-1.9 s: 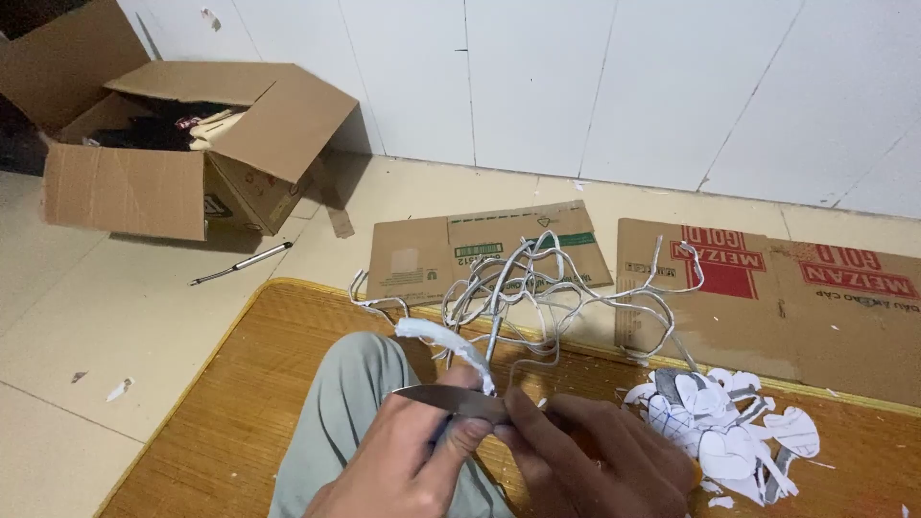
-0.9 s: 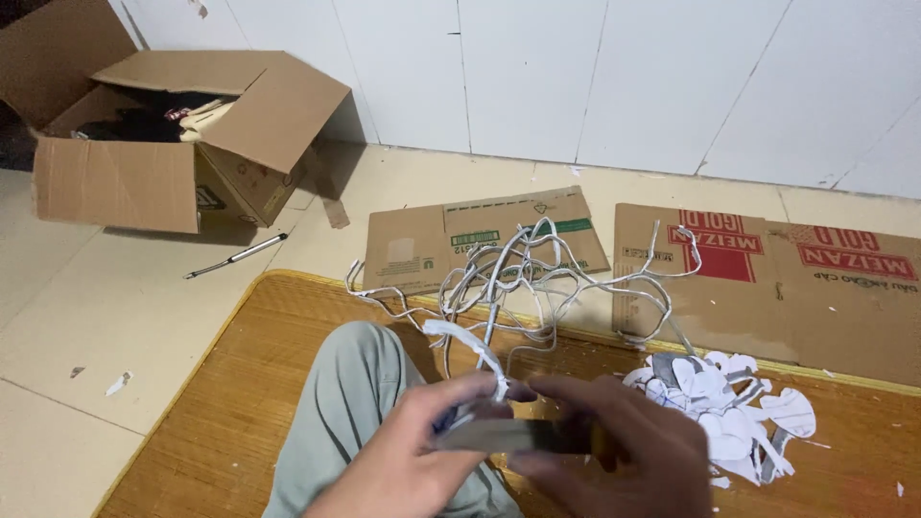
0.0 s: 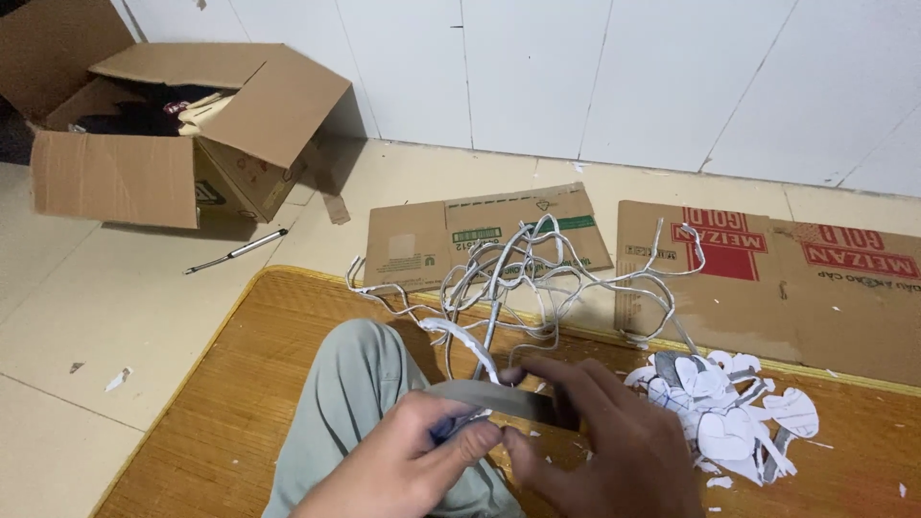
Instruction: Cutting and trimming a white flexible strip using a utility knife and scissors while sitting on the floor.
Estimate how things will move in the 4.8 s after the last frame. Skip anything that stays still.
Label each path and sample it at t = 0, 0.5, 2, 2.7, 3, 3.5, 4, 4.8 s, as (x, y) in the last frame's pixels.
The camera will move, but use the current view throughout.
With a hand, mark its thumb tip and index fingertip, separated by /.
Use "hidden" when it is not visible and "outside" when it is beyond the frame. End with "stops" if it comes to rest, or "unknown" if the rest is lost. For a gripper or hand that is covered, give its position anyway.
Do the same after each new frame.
knife with yellow-and-black handle: (524, 404) (505, 409) (498, 418) (509, 410) (508, 416) (530, 391) (512, 420) (501, 422)
white flexible strip: (486, 363) (484, 365) (489, 376) (491, 368) (502, 372) (495, 403) (509, 377) (505, 377)
left hand: (493, 438)/(503, 457) (481, 429)/(484, 446) (484, 437)/(516, 432) (483, 411)/(516, 387) (495, 430)/(508, 378) (486, 438)/(519, 413) (491, 429)/(519, 389) (492, 426)/(522, 379)
right hand: (518, 440)/(522, 367) (525, 432)/(515, 377) (519, 436)/(516, 397) (520, 430)/(522, 349) (520, 439)/(541, 345) (540, 404)/(557, 353) (520, 439)/(539, 351) (511, 438)/(535, 357)

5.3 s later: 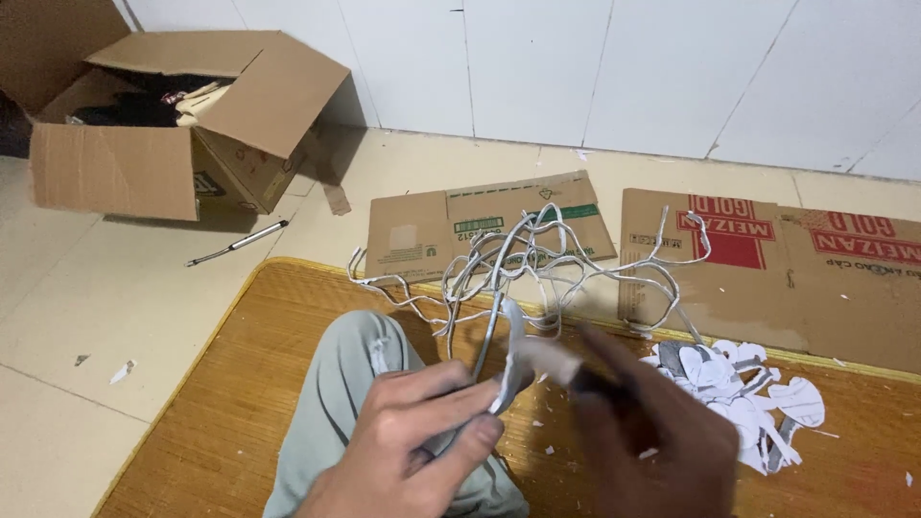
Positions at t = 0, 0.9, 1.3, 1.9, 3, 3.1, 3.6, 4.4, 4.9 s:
knife with yellow-and-black handle: (573, 373) (540, 405) (525, 420) (533, 354) (556, 377) (550, 390) (522, 397) (547, 399) (518, 391)
white flexible strip: (509, 377) (516, 430) (492, 441) (466, 431) (519, 414) (417, 381) (372, 372) (441, 415) (444, 425)
left hand: (497, 425)/(517, 395) (507, 439)/(525, 440) (485, 439)/(490, 459) (466, 373)/(490, 416) (541, 450)/(538, 396) (543, 437)/(548, 391) (501, 427)/(519, 414) (497, 419)/(518, 405) (502, 424)/(502, 425)
right hand: (583, 402)/(594, 334) (515, 417)/(505, 364) (507, 441)/(508, 338) (542, 379)/(551, 317) (566, 376)/(589, 380) (549, 399)/(573, 403) (534, 415)/(568, 315) (552, 413)/(572, 329) (519, 413)/(539, 337)

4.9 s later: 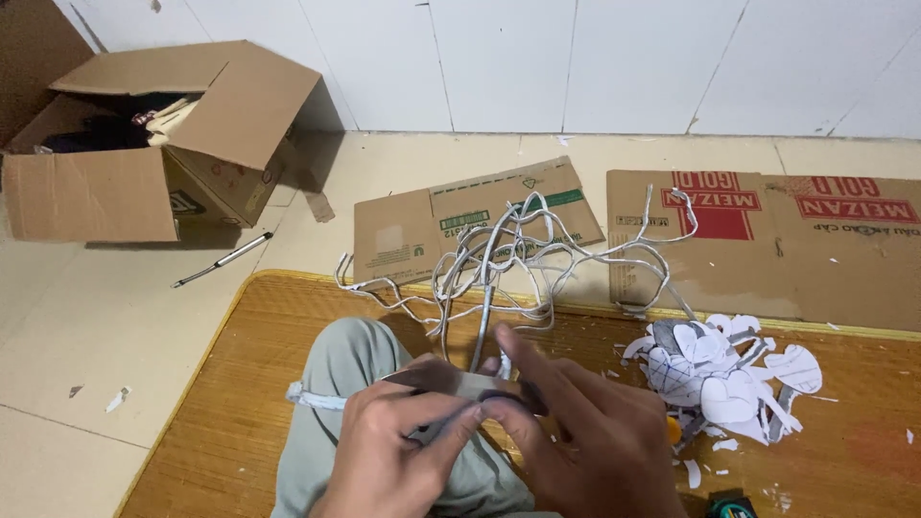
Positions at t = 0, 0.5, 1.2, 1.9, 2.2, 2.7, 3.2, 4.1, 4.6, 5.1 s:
white flexible strip: (422, 426) (423, 431) (430, 417) (431, 422) (438, 422) (434, 419) (432, 423) (430, 423) (426, 428) (341, 432)
left hand: (479, 420)/(480, 421) (476, 429)/(486, 418) (466, 424)/(478, 406) (466, 431)/(483, 404) (473, 431)/(491, 422) (474, 413)/(459, 457) (477, 411)/(488, 419) (479, 411)/(491, 404) (478, 413)/(486, 403) (479, 421)/(491, 419)
right hand: (494, 407)/(505, 330) (499, 409)/(502, 338) (506, 394)/(499, 344) (516, 395)/(501, 346) (498, 405)/(484, 355) (497, 403)/(489, 352) (501, 402)/(488, 353) (497, 404)/(481, 351) (499, 407)/(484, 358) (503, 420)/(486, 360)

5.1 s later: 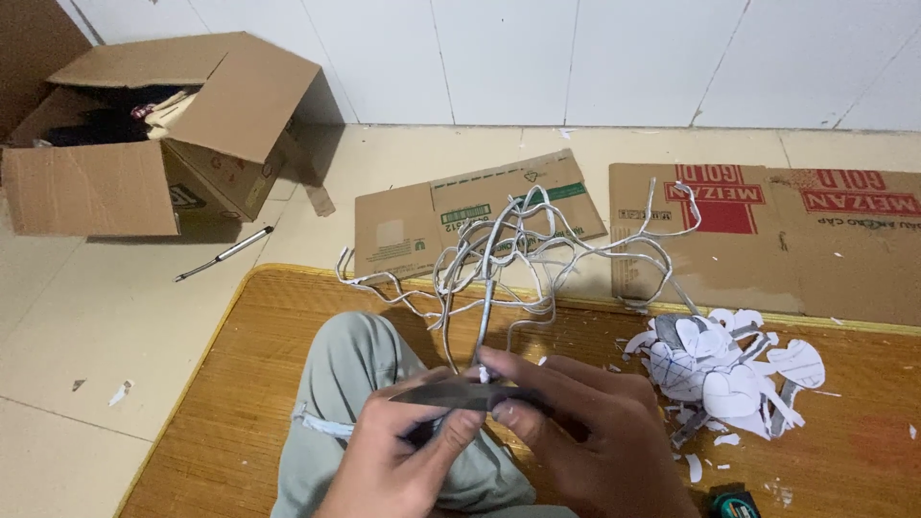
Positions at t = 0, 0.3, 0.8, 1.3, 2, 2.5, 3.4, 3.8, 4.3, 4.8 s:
knife with yellow-and-black handle: (486, 397) (486, 406) (481, 417) (479, 430) (480, 423) (480, 438) (476, 424) (481, 396) (478, 386) (479, 383)
white flexible strip: (343, 430) (344, 424) (343, 419) (345, 417) (348, 413) (352, 412) (323, 448) (465, 437) (454, 406) (454, 402)
left hand: (481, 419)/(494, 418) (486, 422)/(502, 415) (481, 435)/(492, 429) (479, 444)/(496, 443) (478, 448)/(482, 455) (474, 443)/(509, 450) (471, 446)/(504, 405) (475, 418)/(494, 405) (472, 411)/(478, 416) (475, 413)/(493, 416)
right hand: (506, 418)/(488, 358) (511, 425)/(487, 371) (498, 439)/(482, 382) (498, 450)/(477, 388) (493, 441)/(478, 390) (489, 453)/(469, 405) (499, 448)/(474, 393) (501, 418)/(480, 364) (495, 404)/(485, 350) (499, 396)/(492, 348)

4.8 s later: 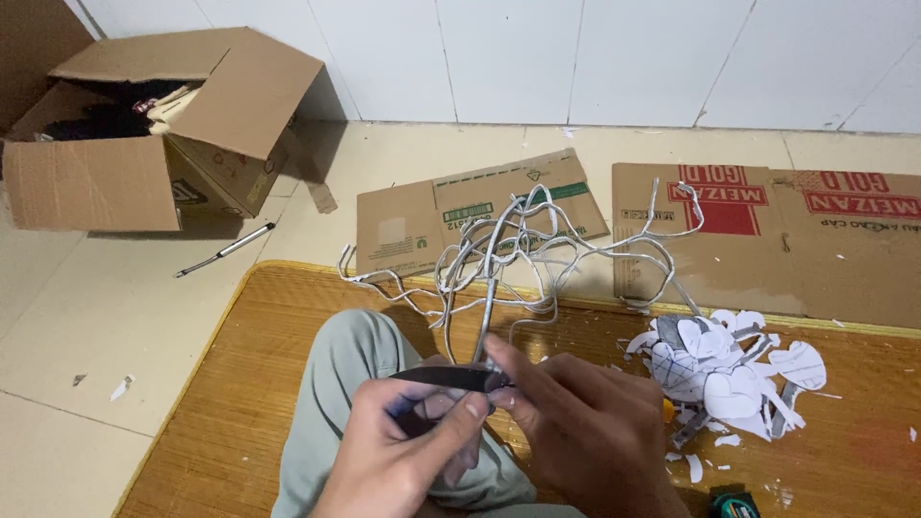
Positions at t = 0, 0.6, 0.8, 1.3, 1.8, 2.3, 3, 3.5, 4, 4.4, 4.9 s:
knife with yellow-and-black handle: (485, 380) (487, 380) (487, 378) (510, 399) (504, 404) (492, 403) (500, 407) (499, 393) (496, 411) (504, 410) (505, 402)
white flexible strip: (460, 399) (463, 403) (463, 403) (504, 375) (500, 386) (495, 385) (496, 383) (491, 415) (498, 391) (499, 394) (490, 422)
left hand: (481, 409)/(499, 413) (483, 407)/(507, 411) (482, 407)/(502, 411) (495, 422)/(516, 421) (496, 437)/(498, 453) (487, 425)/(495, 421) (495, 434)/(515, 408) (503, 441)/(523, 417) (500, 439)/(518, 426) (506, 446)/(519, 438) (496, 441)/(500, 448)
right hand: (505, 393)/(500, 345) (507, 388)/(498, 362) (514, 383)/(497, 357) (519, 416)/(510, 339) (518, 420)/(502, 366) (509, 417)/(497, 365) (514, 430)/(497, 361) (522, 419)/(503, 372) (508, 429)/(497, 372) (512, 427)/(498, 377) (518, 423)/(507, 379)

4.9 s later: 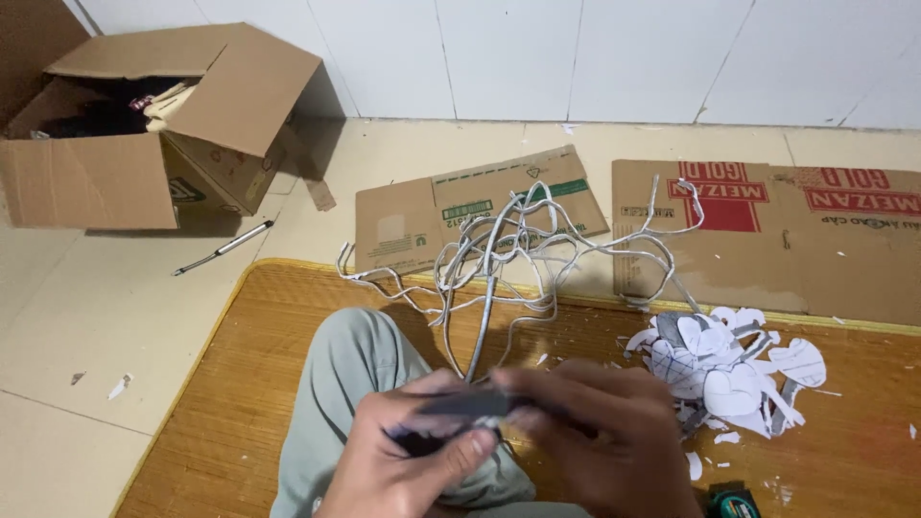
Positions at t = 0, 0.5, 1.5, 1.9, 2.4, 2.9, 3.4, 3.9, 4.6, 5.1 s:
knife with yellow-and-black handle: (501, 403) (506, 405) (491, 415) (496, 425) (490, 418) (485, 418) (489, 414) (485, 408) (482, 413) (480, 415)
white flexible strip: (486, 423) (490, 423) (485, 390) (497, 402) (498, 399) (495, 397) (496, 394) (494, 388) (493, 394) (488, 396)
left hand: (492, 442)/(497, 450) (491, 444)/(509, 436) (476, 441)/(497, 411) (500, 456)/(510, 442) (487, 450)/(496, 448) (488, 451)/(499, 443) (490, 446)/(492, 449) (492, 437)/(507, 432) (482, 432)/(495, 409) (479, 432)/(487, 426)
right hand: (515, 424)/(502, 380) (517, 424)/(503, 377) (504, 430)/(492, 368) (507, 452)/(486, 379) (504, 440)/(488, 382) (498, 445)/(507, 388) (508, 437)/(504, 395) (502, 425)/(505, 392) (503, 427)/(504, 395) (500, 429)/(500, 401)

